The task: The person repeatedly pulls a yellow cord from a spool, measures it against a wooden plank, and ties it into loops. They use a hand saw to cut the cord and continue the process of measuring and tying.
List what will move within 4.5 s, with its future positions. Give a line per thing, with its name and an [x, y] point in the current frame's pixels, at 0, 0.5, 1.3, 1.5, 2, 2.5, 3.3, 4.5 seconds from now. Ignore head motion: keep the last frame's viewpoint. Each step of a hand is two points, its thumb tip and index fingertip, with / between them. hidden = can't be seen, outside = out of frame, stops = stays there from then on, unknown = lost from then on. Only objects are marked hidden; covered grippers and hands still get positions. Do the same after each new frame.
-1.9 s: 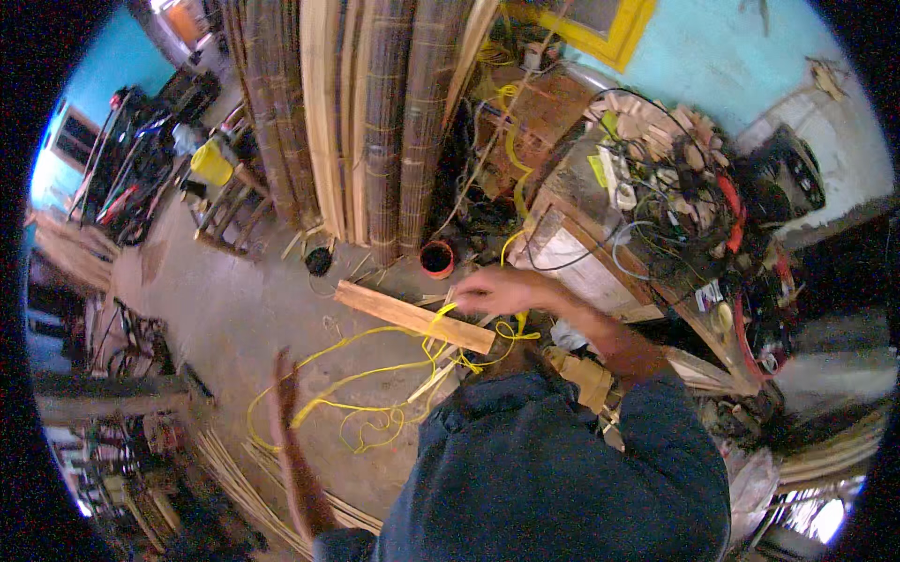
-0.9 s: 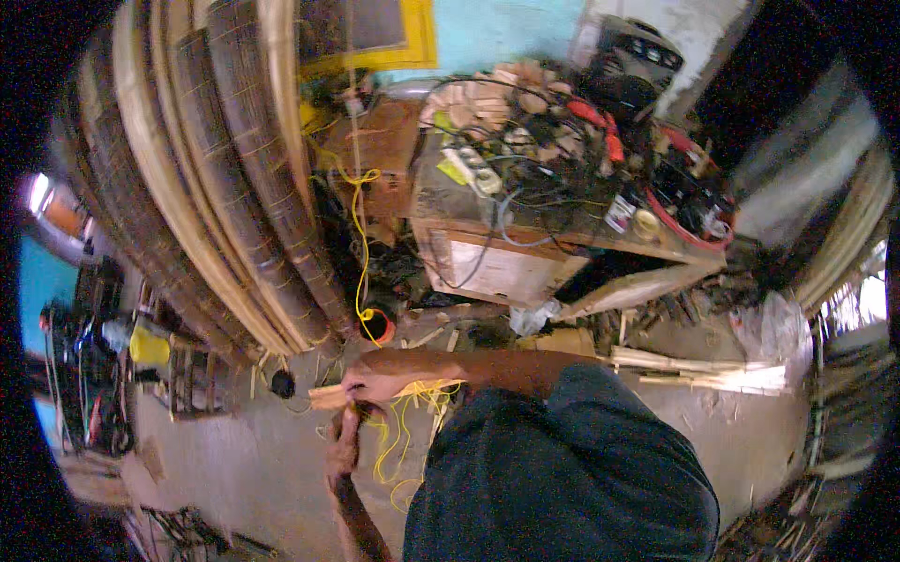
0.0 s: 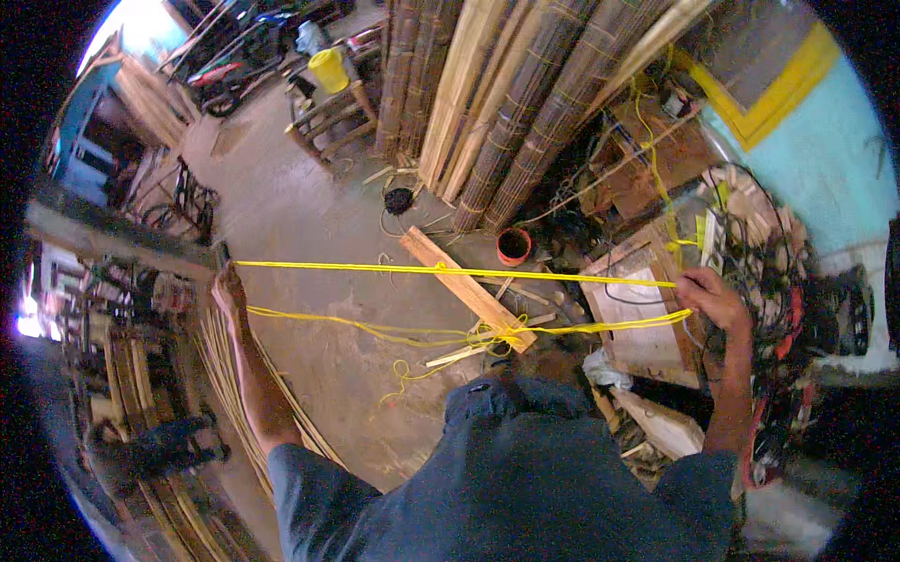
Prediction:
yellow cord: [457, 298] [506, 309] [553, 269] [565, 257] [515, 300] [530, 286] [512, 273] [505, 270]
left hand: [231, 273]/[226, 262] [226, 283]/[219, 274] [466, 201]/[470, 210] [249, 174]/[256, 178] [384, 218]/[373, 224] [283, 245]/[279, 233] [266, 228]/[264, 224] [375, 195]/[377, 217]
right hand: [679, 284]/[678, 286] [719, 270]/[715, 282] [584, 241]/[597, 234] [660, 251]/[667, 238] [436, 275]/[425, 237] [591, 271]/[591, 280] [641, 279]/[634, 292] [627, 266]/[625, 283]

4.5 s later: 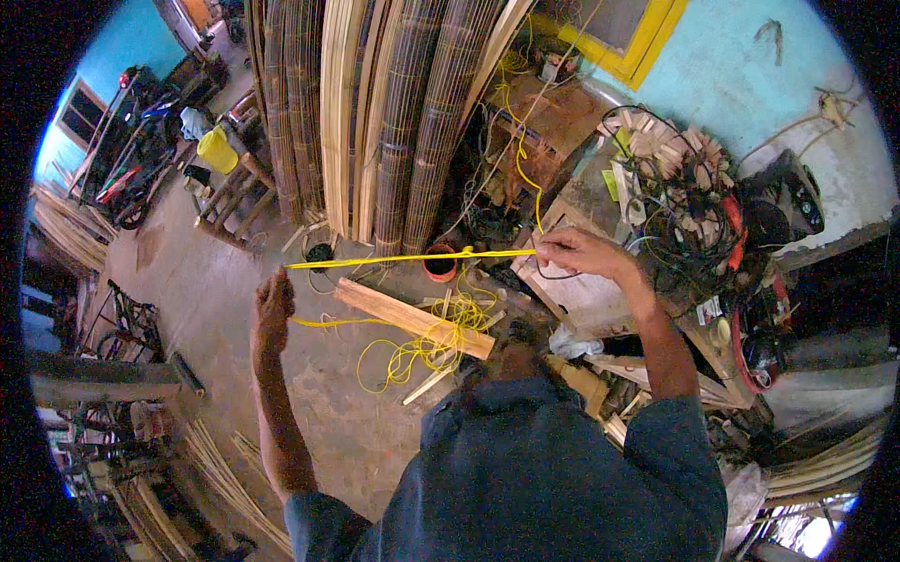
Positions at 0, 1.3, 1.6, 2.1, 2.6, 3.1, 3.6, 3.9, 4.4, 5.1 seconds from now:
yellow cord: [422, 302] [547, 310] [535, 304] [607, 261] [626, 266] [619, 235] [590, 252] [594, 271] [616, 278] [516, 283]
machete with dark handle: hidden hidden hidden [784, 331] [723, 235] [666, 199] [664, 248] [660, 248] [689, 221] [773, 312]
left hand: [279, 273]/[289, 293] [527, 296]/[524, 291] [510, 285]/[502, 277] [614, 231]/[609, 239] [643, 230]/[636, 230] [621, 230]/[620, 226] [609, 205]/[604, 202] [623, 226]/[621, 220] [636, 225]/[627, 229] [393, 160]/[387, 151]
right hand: [540, 253]/[545, 269] [710, 264]/[708, 262] [754, 299]/[760, 299] [774, 354]/[779, 354] [703, 271]/[704, 263] [648, 235]/[642, 241] [690, 293]/[694, 266] [674, 277]/[677, 258] [712, 263]/[715, 258] [757, 320]/[761, 326]

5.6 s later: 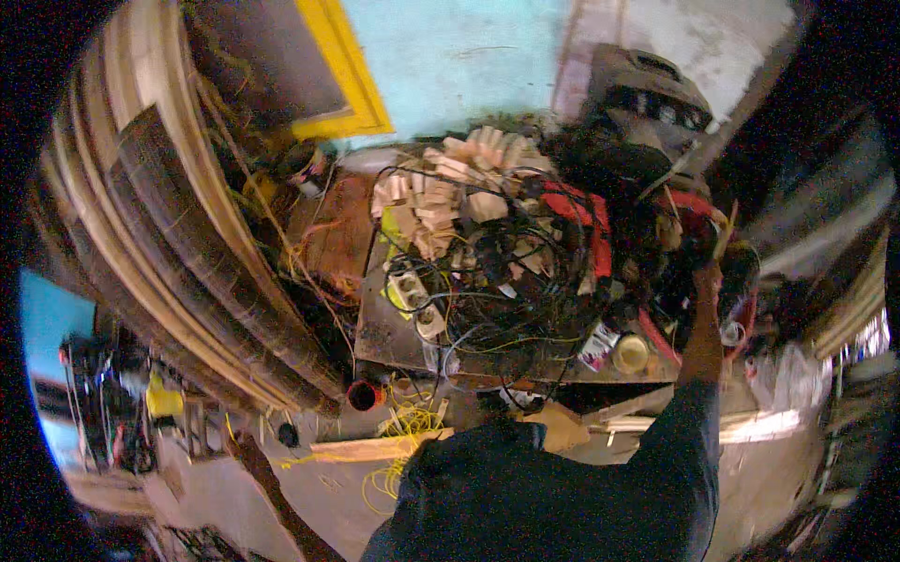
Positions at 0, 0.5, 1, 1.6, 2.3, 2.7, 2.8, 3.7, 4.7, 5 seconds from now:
yellow cord: [394, 440] [382, 454] [387, 435] [388, 420] [393, 413] [389, 427] [390, 427] [386, 393] [374, 279] [405, 224]
white plug with black cable: hidden hidden hidden hidden hidden hidden hidden [469, 187] [407, 172] [437, 150]
left hand: [242, 438]/[234, 432] [283, 431]/[272, 426] [324, 387]/[333, 381] [360, 393]/[350, 387] [338, 393]/[332, 390] [331, 422]/[330, 423] [330, 425]/[330, 424] [369, 359]/[369, 354] [408, 191]/[413, 197] [430, 185]/[421, 173]
right hand: [697, 260]/[703, 257] [707, 247]/[711, 244] [511, 256]/[519, 230] [532, 303]/[560, 282] [701, 258]/[706, 255] [691, 218]/[697, 221] [681, 214]/[689, 215] [477, 184]/[485, 187] [435, 234]/[440, 225] [435, 161]/[439, 167]

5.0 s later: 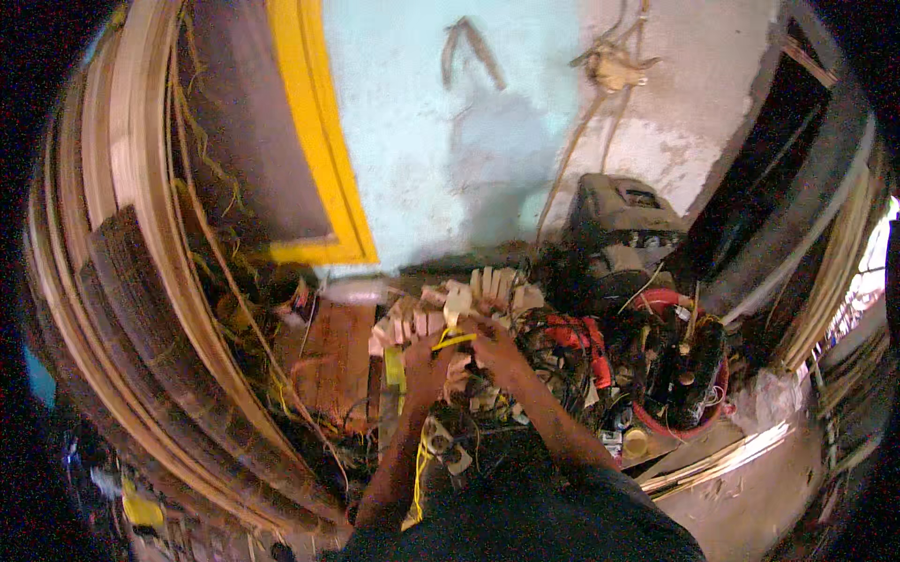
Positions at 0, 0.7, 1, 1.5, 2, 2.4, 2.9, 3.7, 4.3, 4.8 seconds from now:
yellow cord: [433, 379] [375, 443] [384, 452] [382, 454] [364, 482] [364, 379] [384, 507] [390, 507] [429, 560] [434, 548]
white plug with black cable: [457, 305] [551, 58] [557, 59] [554, 55] [552, 55] [543, 49] hidden hidden hidden hidden
left hand: [453, 341]/[442, 327] [362, 395]/[358, 395] [372, 400]/[375, 404] [368, 397]/[366, 399] [337, 436]/[339, 438] [358, 377]/[357, 374] [312, 443]/[312, 440] [346, 459]/[342, 454] [385, 536]/[381, 534] [382, 540]/[367, 528]
right hand: [461, 320]/[458, 320] [565, 67]/[562, 81] [582, 66]/[581, 74] [588, 58]/[586, 64] [591, 69]/[594, 81] [594, 53]/[614, 40] [620, 63]/[634, 56] [577, 441]/[577, 438] [425, 476]/[419, 465] [606, 342]/[610, 332]

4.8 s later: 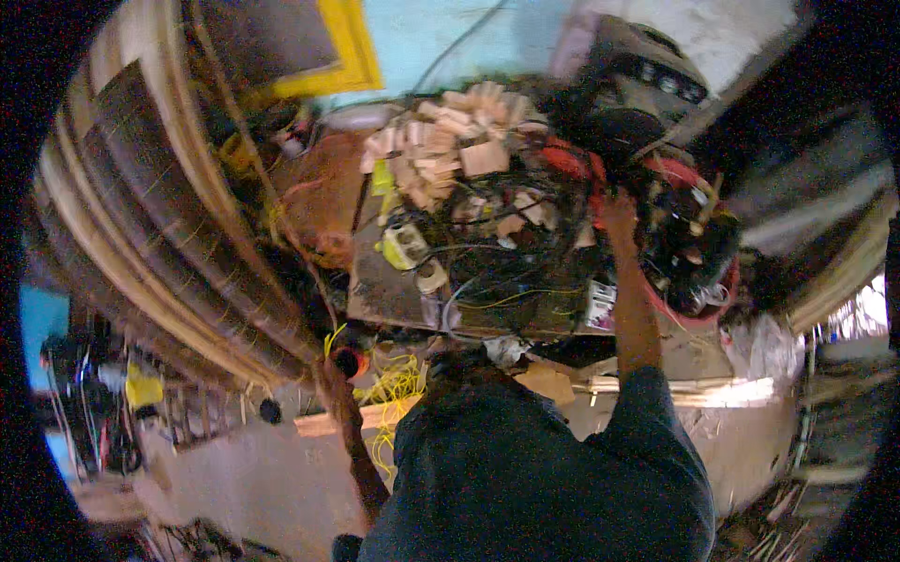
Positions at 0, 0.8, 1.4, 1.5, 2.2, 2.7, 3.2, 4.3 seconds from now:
yellow cord: [390, 386] [415, 372] [408, 330] [404, 341] [371, 351] [350, 370] [343, 399] [322, 448]
left hand: [336, 368]/[325, 356] [383, 346]/[377, 337] [396, 339]/[404, 343] [395, 345]/[400, 348] [376, 363]/[375, 360] [353, 376]/[338, 363] [357, 328]/[370, 337] [372, 349]/[378, 340]
right hand: [610, 197]/[616, 189] [388, 314]/[389, 306] [419, 306]/[425, 305] [421, 300]/[424, 287] [398, 294]/[398, 311] [397, 280]/[407, 299] [377, 299]/[368, 270] [387, 333]/[389, 328]

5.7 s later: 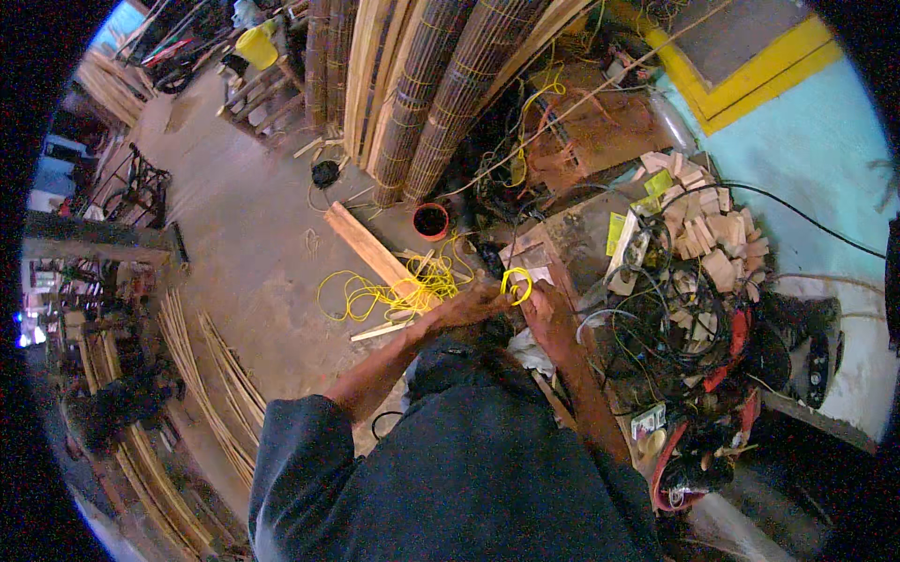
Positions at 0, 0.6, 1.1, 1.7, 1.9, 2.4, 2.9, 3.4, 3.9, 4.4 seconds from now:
yellow cord: [429, 288] [422, 302] [410, 313] [371, 319] [395, 297] [422, 283] [422, 287] [341, 243] [242, 209] [288, 223]
left hand: [511, 299]/[507, 299] [512, 301]/[512, 304] [502, 312]/[504, 323] [185, 375]/[184, 368] [214, 351]/[218, 343] [420, 311]/[411, 304] [421, 301]/[414, 295] [299, 253]/[294, 249] [198, 216]/[192, 212] [403, 352]/[397, 345]
right hand: [526, 301]/[527, 293] [521, 292]/[523, 286] [603, 253]/[592, 254] [702, 190]/[690, 193] [655, 194]/[641, 195] [525, 378]/[526, 389] [522, 405]/[529, 410] [494, 361]/[496, 365] [436, 289]/[436, 291] [412, 262]/[421, 270]

